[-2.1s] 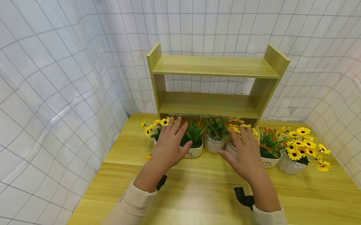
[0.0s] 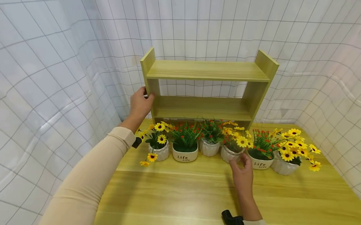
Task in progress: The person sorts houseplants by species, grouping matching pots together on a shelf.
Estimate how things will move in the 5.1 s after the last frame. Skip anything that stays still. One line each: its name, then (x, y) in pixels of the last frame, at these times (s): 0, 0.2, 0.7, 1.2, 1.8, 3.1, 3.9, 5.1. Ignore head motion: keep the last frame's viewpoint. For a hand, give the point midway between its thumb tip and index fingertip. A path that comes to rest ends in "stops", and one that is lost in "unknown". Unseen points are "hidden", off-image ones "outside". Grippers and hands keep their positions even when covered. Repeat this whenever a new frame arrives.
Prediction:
white ribbed pot of yellow and orange daisies: (234, 144) (234, 144) (234, 144) (234, 144) (234, 144) (232, 141) (234, 141) (247, 132)
right hand: (230, 155) (231, 155) (231, 152) (229, 147) (228, 145) (228, 144) (229, 144) (244, 137)

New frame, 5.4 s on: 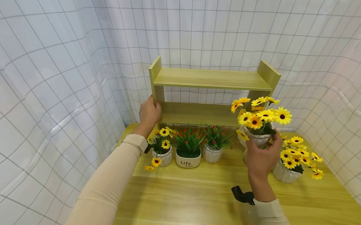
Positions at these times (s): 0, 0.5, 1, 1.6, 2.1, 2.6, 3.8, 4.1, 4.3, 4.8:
white ribbed pot of yellow and orange daisies: (258, 126) (261, 112) (263, 94) (264, 73) (259, 66) (256, 60) (252, 58) stops
right hand: (254, 131) (257, 117) (257, 100) (258, 79) (251, 71) (250, 66) (256, 67) (259, 82) (260, 94) (266, 122)

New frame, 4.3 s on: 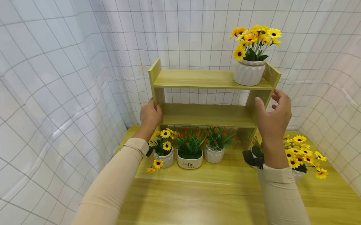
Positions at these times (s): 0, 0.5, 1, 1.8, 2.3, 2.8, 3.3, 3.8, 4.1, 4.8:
right hand: (260, 93) (267, 121) (275, 143) (294, 165) (294, 173) (292, 172) (291, 169) (289, 164) stops

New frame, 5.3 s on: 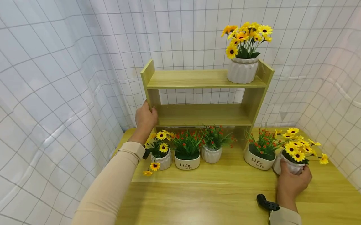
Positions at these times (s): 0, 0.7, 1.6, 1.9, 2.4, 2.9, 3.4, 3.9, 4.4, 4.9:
white ribbed pot of dense yellow daisies: (294, 154) (293, 154) (307, 145) (304, 135) (289, 113) (263, 83) (237, 62) (219, 60) (213, 57) (209, 55)
right hand: (287, 160) (286, 160) (299, 151) (296, 144) (283, 123) (258, 95) (232, 74) (216, 70) (211, 67) (207, 65)

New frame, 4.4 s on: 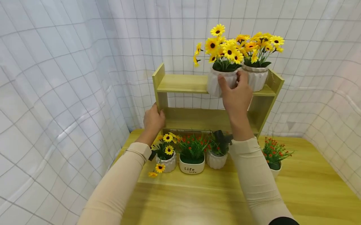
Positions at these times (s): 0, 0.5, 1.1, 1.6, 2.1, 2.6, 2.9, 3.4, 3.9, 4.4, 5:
white ribbed pot of dense yellow daisies: (223, 63) (219, 61) (217, 58) stops
right hand: (222, 73) (217, 71) (215, 69) (216, 67) (209, 108) (181, 144) (166, 159) (160, 165) (165, 163) (166, 157) (163, 158)

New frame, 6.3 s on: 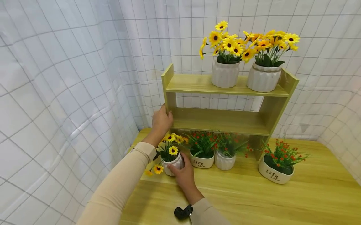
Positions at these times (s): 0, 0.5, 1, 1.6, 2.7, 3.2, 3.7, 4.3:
white ribbed pot of yellow daisies with drooping stem: (170, 153) (172, 153) (176, 154) (188, 145) (206, 83) (199, 77) (196, 69) (191, 62)
right hand: (168, 158) (169, 157) (174, 158) (189, 150) (206, 93) (200, 86) (194, 79) (188, 73)

